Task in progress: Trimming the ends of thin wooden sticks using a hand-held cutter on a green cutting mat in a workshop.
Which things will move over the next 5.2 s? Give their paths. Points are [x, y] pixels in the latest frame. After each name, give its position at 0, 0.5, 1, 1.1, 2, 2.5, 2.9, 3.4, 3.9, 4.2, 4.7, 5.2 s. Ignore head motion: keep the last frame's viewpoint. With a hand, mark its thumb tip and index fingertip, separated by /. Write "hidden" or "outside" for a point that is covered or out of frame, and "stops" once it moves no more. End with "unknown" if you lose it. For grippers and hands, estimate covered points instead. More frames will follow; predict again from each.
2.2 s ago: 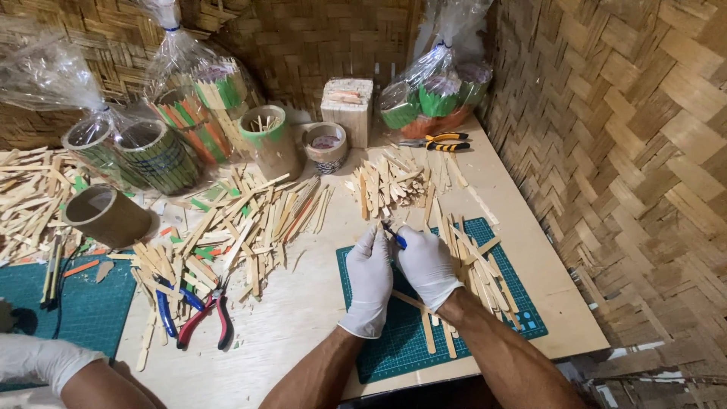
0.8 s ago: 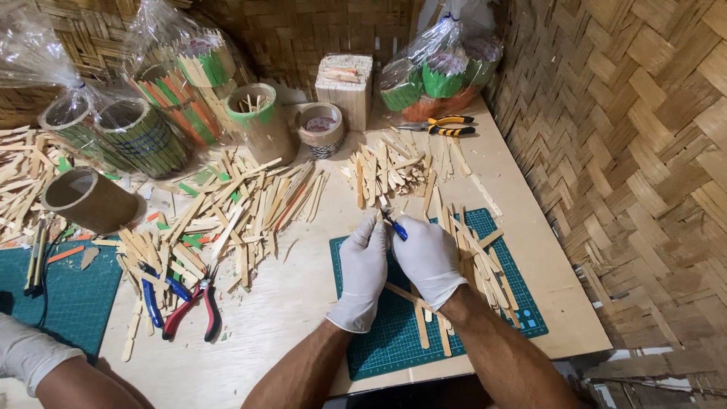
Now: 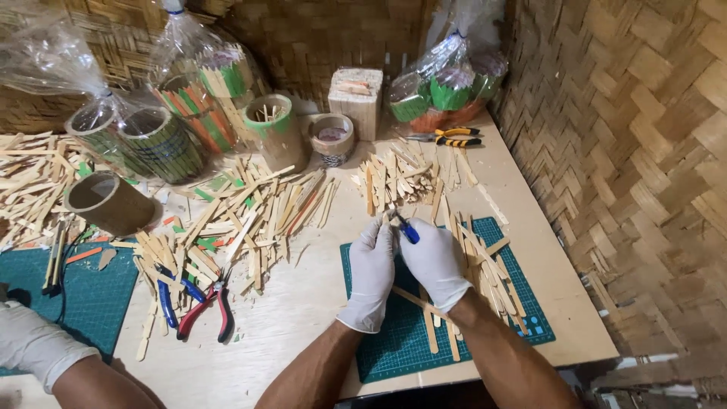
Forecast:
blue-handled cutter: [407, 229] [426, 216] [441, 212] [441, 210] [428, 224] [458, 208] [466, 206] [424, 223] [406, 239] [402, 246] stops
thin wooden stick: [386, 217] [394, 222] [396, 227] [394, 226] [401, 228] [400, 224] [401, 212] [362, 223] [352, 217] stops
left hand: [387, 225]/[394, 214] [397, 229]/[399, 212] [393, 229]/[400, 229] [393, 227]/[401, 233] [400, 233]/[405, 247] [389, 226]/[362, 198] [415, 236]/[407, 225] [365, 213]/[369, 228] [352, 208]/[354, 221] stops
right hand: [401, 232]/[411, 244] [393, 223]/[399, 228] [416, 210]/[417, 214] [423, 207]/[425, 211] [399, 232]/[405, 228] [427, 201]/[433, 212] [438, 200]/[440, 203] [395, 224]/[398, 228] [389, 239]/[394, 234] [387, 245]/[393, 237] stops

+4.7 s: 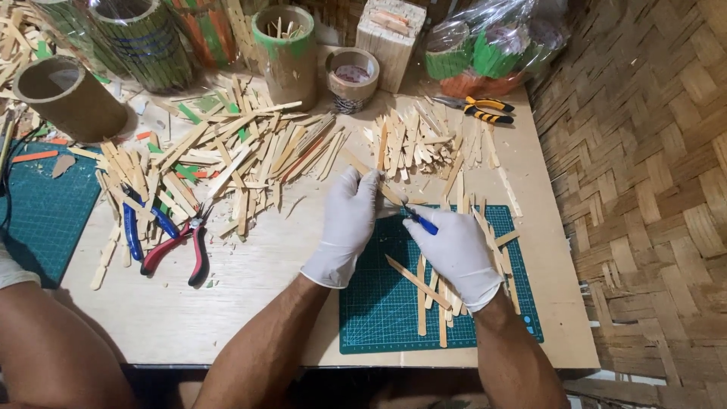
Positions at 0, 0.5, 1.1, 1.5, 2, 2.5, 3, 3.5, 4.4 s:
right hand: [408, 221]/[407, 208] [413, 219]/[413, 208] [412, 218]/[416, 216] [396, 232]/[413, 219] [398, 218]/[422, 231] [413, 215]/[414, 214] [423, 212]/[412, 208] [403, 214]/[419, 225] [410, 211]/[424, 222]

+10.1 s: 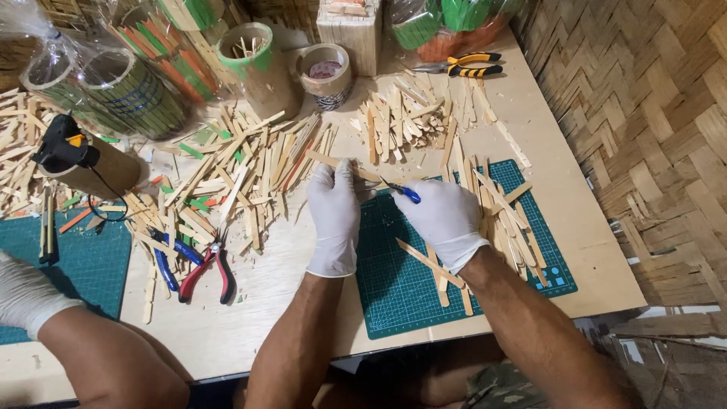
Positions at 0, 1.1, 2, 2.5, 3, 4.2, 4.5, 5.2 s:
blue-handled cutter: [406, 193] [404, 192] [424, 172] [450, 159] [457, 160] [412, 156] [414, 159] [416, 166]
thin wooden stick: [344, 166] [347, 168] [356, 166] [393, 160] [413, 179] [380, 166] [385, 170] [369, 176]
left hand: [344, 159]/[351, 170] [345, 161]/[351, 172] [360, 156]/[362, 175] [377, 159]/[343, 142] [406, 187]/[403, 183] [386, 171]/[391, 174] [392, 176]/[398, 177] [370, 167]/[374, 178]
right hand: [394, 194]/[404, 198] [395, 197]/[413, 204] [390, 185]/[397, 180] [420, 168]/[429, 172] [425, 168]/[437, 176] [377, 166]/[381, 158] [385, 165]/[387, 162] [389, 171]/[394, 173]

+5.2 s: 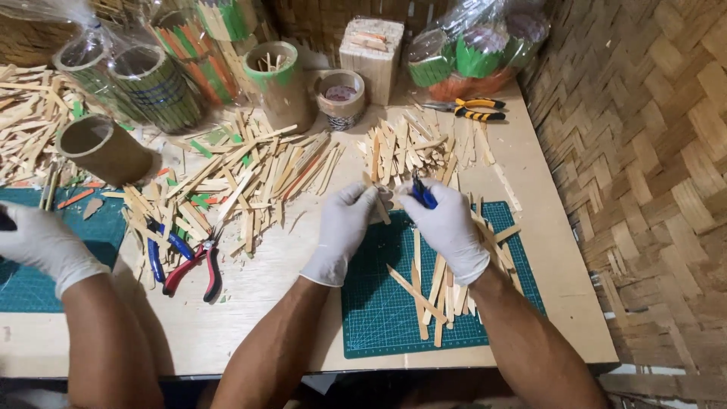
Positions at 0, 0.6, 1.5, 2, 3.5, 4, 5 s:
blue-handled cutter: [421, 194] [412, 199] [412, 207] [434, 191] [439, 194] stops
thin wooden stick: [376, 198] [371, 192] [368, 192] [384, 203] [401, 198] stops
left hand: [377, 189]/[380, 201] [367, 179]/[373, 186] [355, 176]/[361, 175] [327, 167]/[320, 160] [390, 212]/[393, 204] [383, 207]/[396, 189] [383, 205]/[386, 214]
right hand: [395, 195]/[400, 198] [389, 217]/[394, 211] [375, 215]/[388, 205] [398, 203]/[410, 203] [405, 199]/[412, 187] [413, 204]/[418, 190] [409, 198]/[413, 184]

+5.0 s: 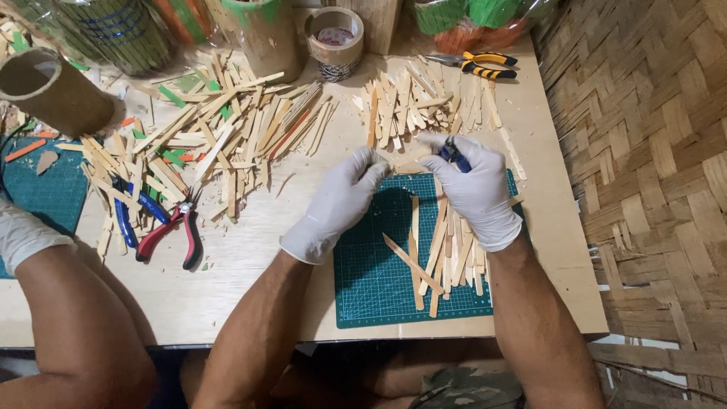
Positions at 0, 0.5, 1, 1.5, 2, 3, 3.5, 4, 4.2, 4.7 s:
blue-handled cutter: [454, 156] [415, 178] [414, 180] [412, 181] [410, 181] [403, 175] [417, 177] stops
thin wooden stick: [407, 158] [397, 141] [401, 143] [402, 144] [401, 144] [395, 140] [397, 146] [399, 159] [396, 163] [396, 166]
left hand: [387, 166]/[390, 176] [375, 156]/[382, 169] [383, 156]/[389, 170] [384, 158]/[391, 171] [383, 158]/[388, 171] [379, 156]/[386, 167] [378, 164]/[379, 169] [377, 175]/[381, 176] stops
right hand: [416, 160]/[422, 144] [408, 183]/[406, 168] [409, 183]/[405, 173] [406, 183]/[403, 182] [405, 185]/[406, 195] [393, 173]/[410, 196] [403, 179]/[412, 183] [403, 181]/[414, 190] [402, 182]/[416, 193] [407, 183]/[419, 187]

